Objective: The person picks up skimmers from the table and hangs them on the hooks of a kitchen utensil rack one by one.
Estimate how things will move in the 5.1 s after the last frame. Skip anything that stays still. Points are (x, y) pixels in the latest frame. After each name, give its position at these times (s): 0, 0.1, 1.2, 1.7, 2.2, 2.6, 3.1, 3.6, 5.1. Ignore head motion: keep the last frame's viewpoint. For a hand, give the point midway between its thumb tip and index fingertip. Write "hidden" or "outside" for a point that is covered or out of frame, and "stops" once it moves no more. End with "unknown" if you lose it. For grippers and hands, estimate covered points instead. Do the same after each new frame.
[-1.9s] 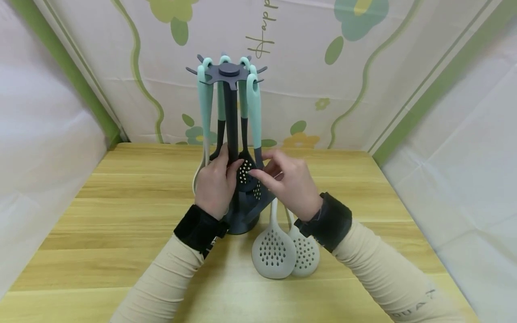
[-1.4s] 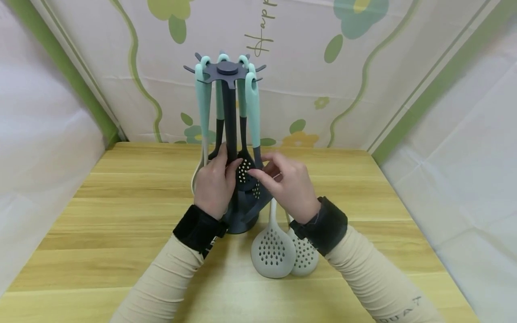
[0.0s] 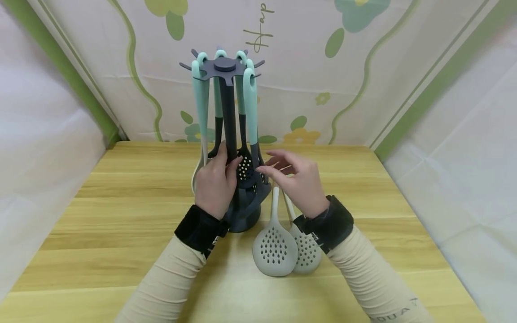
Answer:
right hand: (262, 163) (266, 163) (290, 166) (290, 172) (289, 182) (289, 191) (289, 198) (289, 204) (294, 203)

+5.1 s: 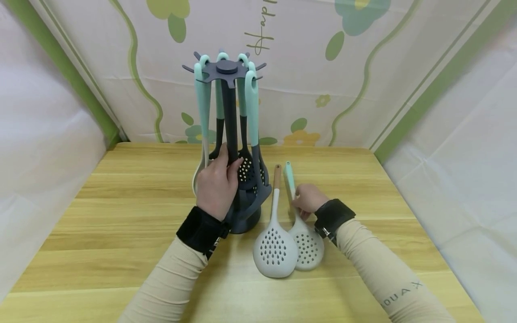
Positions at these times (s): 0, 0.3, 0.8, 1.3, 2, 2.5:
white skimmer with mint handle: (298, 216) (302, 212) (305, 204) (305, 196) (303, 188) hidden
right hand: (294, 204) (298, 197) (302, 188) (302, 184) (300, 177) unknown

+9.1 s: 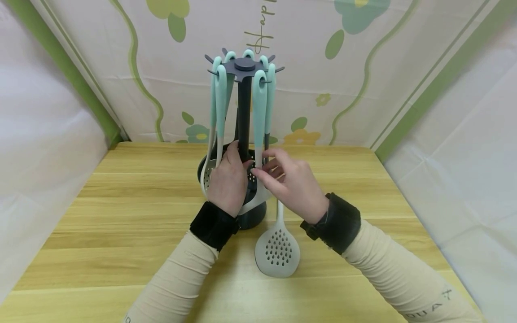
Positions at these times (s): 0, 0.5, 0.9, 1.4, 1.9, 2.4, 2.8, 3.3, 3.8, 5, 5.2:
right hand: (257, 167) (267, 159) (273, 157) (278, 157) (282, 163) (287, 169) (287, 174) (284, 182) (284, 186) (278, 199) (277, 200)

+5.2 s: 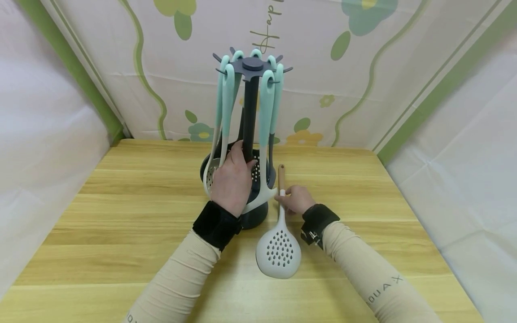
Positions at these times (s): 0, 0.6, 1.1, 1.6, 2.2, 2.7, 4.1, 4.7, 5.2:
white skimmer with wooden handle: (281, 222) (282, 222) (283, 222) (284, 221) (284, 221) (285, 219) (291, 212) (293, 208) (296, 204)
right hand: (280, 201) (279, 202) (280, 202) (282, 199) (282, 197) (283, 196) (290, 188) (292, 185) (294, 182)

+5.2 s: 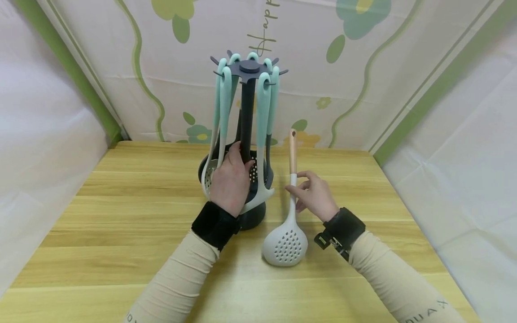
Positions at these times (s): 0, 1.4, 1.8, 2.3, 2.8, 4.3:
white skimmer with wooden handle: (292, 204) (295, 191) (296, 187) (298, 182) (301, 174) (266, 169)
right hand: (291, 182) (294, 178) (295, 177) (296, 176) (299, 172) (267, 181)

